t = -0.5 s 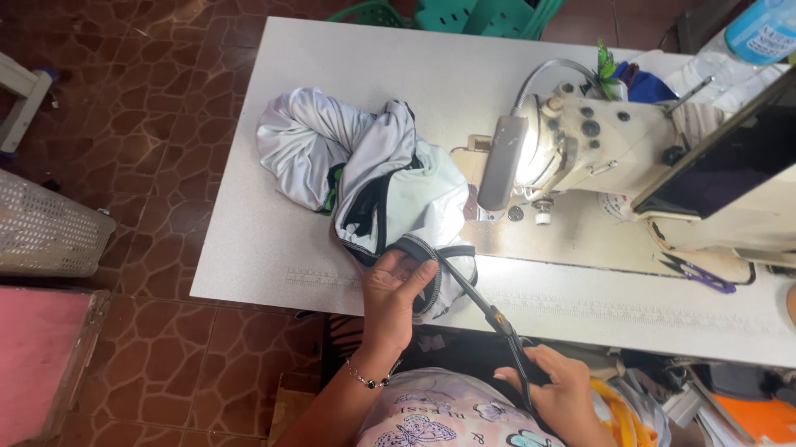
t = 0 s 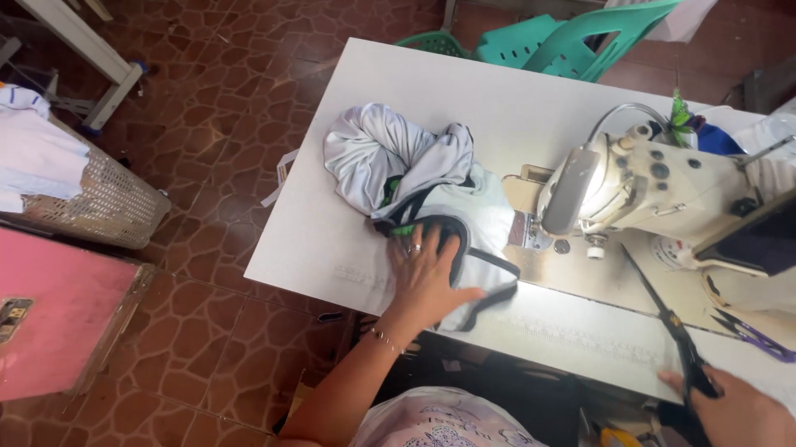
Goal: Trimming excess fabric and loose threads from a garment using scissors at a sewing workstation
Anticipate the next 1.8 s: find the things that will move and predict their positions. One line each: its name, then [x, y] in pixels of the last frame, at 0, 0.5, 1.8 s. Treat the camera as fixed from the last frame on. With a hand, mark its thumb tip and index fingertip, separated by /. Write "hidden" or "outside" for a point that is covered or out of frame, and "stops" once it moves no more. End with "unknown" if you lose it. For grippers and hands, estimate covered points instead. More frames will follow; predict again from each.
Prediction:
grey garment with green and black trim: [417, 199] [291, 164] [434, 279]
left hand: [478, 285]/[457, 247] [385, 212]/[384, 175] [302, 289]/[313, 293]
right hand: [655, 371]/[697, 383] [460, 317]/[490, 236] [568, 319]/[566, 314]

